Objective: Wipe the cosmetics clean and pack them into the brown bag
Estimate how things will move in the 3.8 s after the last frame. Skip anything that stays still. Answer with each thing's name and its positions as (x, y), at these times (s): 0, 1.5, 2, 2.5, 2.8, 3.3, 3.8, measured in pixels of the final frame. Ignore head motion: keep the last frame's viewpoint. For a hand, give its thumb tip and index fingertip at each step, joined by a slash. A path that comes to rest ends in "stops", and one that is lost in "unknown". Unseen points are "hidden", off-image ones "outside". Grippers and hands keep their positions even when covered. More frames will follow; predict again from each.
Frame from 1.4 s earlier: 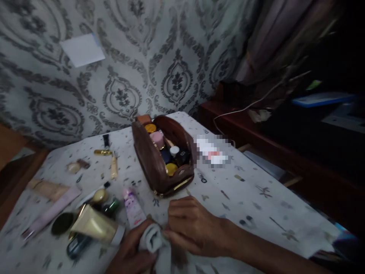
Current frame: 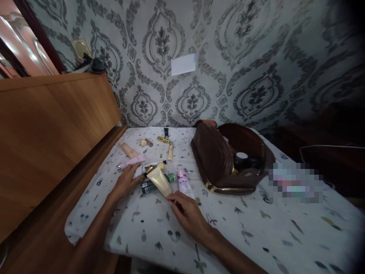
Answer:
white wipe: hidden (159, 184) (163, 183) (169, 181) (177, 185) (177, 186) (168, 180)
green jar with dark lid: hidden (174, 188) (189, 180) (183, 183) (187, 180) (185, 188) (181, 187)
gold tube with white cap: (160, 182) hidden hidden (144, 199) stops
left hand: (142, 175)/(142, 164) (163, 188)/(164, 173) unknown
right hand: (170, 201)/(165, 203) (185, 208)/(182, 187) (196, 190)/(188, 184) (195, 188)/(188, 179) (197, 185)/(192, 180) (188, 187)/(183, 183) (190, 187)/(183, 180)

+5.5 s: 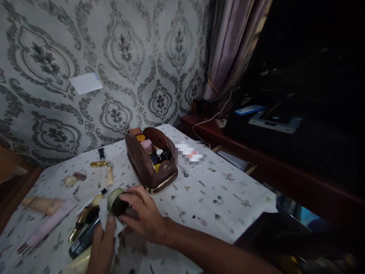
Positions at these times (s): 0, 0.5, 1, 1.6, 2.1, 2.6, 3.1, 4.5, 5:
white wipe: (108, 218) (131, 205) (136, 213) (139, 220) (136, 219) (134, 217) (108, 256) (78, 202) (121, 201)
green jar with dark lid: (117, 202) (150, 156) (151, 146) (151, 150) stops
amber jar with black lid: (92, 215) (92, 215) (92, 215) (92, 215) (92, 215) (92, 215) (92, 215) (85, 207) (134, 204)
left hand: (110, 213)/(113, 213) (133, 207)/(133, 214) (131, 221)/(132, 205) (130, 227)/(132, 207) (132, 230)/(132, 209) (123, 230)/(133, 210) (91, 273)/(104, 254) (80, 203)/(85, 197) (129, 207)/(125, 197)
right hand: (118, 218)/(116, 197) (152, 163)/(152, 149) (150, 149)/(151, 143) (153, 152)/(149, 148) (154, 141)/(153, 144) (133, 203)/(127, 207) (124, 225)/(116, 206) (121, 212)/(115, 212) (126, 212)/(122, 204)

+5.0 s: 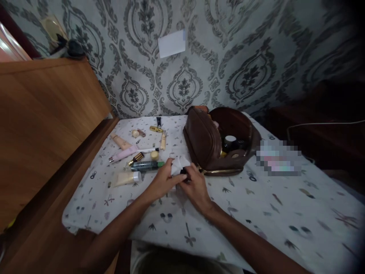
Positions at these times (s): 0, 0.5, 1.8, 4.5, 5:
white wipe: (179, 165) hidden (189, 174) hidden (173, 172)
amber jar with black lid: (184, 174) (179, 173) hidden (178, 178) (175, 183)
right hand: (177, 176)/(176, 168) (173, 177)/(173, 163) (195, 165)/(190, 171) (180, 181)/(179, 167) (188, 182)/(184, 172)

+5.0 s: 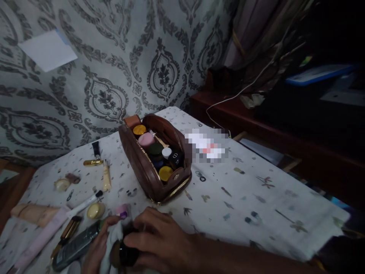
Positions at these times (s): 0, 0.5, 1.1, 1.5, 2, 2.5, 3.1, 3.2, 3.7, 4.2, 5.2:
white wipe: (113, 242) (136, 259) (144, 187) (143, 190) (143, 189) (143, 190) hidden hidden hidden hidden (110, 249)
amber jar with black lid: (124, 253) (147, 197) (157, 156) (157, 161) (158, 165) hidden hidden hidden hidden hidden hidden
small jar with pale gold lid: (96, 210) (96, 210) (96, 210) (96, 210) (96, 210) (96, 210) (96, 210) (96, 210) (96, 210) (96, 210) (124, 227)
left hand: (109, 228)/(120, 224) (126, 244)/(135, 258) (143, 197)/(153, 177) (139, 200)/(150, 178) (141, 200)/(152, 178) (143, 201)/(152, 180) (133, 233)/(142, 206) (131, 244)/(139, 216) (115, 259)/(126, 234) (69, 221)/(77, 204) (116, 249)/(112, 225)
right hand: (128, 266)/(122, 244) (154, 213)/(149, 186) (164, 163)/(155, 146) (166, 167)/(152, 157) (159, 167)/(155, 162) (161, 168)/(157, 164) (168, 152)/(169, 155) (173, 158)/(174, 161) (146, 202)/(142, 201) (109, 262)/(112, 271) (118, 241)/(116, 235)

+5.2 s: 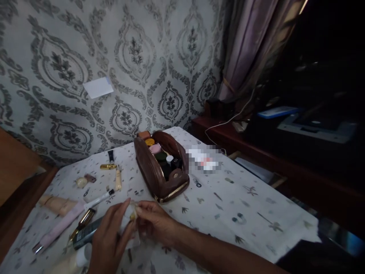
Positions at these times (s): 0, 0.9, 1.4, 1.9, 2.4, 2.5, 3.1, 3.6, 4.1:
white wipe: (128, 219) (128, 222) (128, 229) (130, 231) (125, 234) (125, 236) (115, 250) (127, 225) (128, 225)
small jar with pale gold lid: (134, 215) (133, 215) (131, 215) (132, 213) (134, 210) (134, 211) (126, 232) (168, 156) (168, 165)
left hand: (130, 222)/(131, 202) (129, 214)/(132, 203) (125, 213)/(129, 206) (128, 217)/(131, 212) (117, 209)/(122, 202) (119, 209)/(127, 203) (122, 212)/(123, 213) (129, 205)/(129, 212) (131, 206)/(130, 211)
right hand: (136, 209)/(130, 213) (137, 212)/(131, 210) (131, 222)/(126, 214) (130, 220)/(128, 213) (126, 225)/(128, 207) (128, 226)/(128, 206) (121, 246)/(121, 220) (165, 156)/(163, 150) (166, 170)/(165, 167)

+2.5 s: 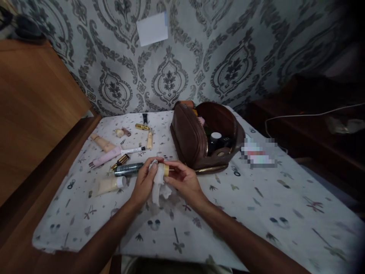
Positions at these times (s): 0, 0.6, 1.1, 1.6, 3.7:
white wipe: (159, 185) (152, 191) (161, 178) (161, 178) hidden
small jar with pale gold lid: (165, 170) (158, 182) (221, 130) (212, 141) (210, 142)
left hand: (157, 163)/(163, 161) (162, 166)/(158, 167) (166, 164)/(162, 169) (167, 164)/(162, 168) unknown
right hand: (163, 178)/(165, 163) (159, 190)/(159, 172) (223, 128)/(222, 121) (212, 145)/(212, 142) (215, 144)/(213, 141)

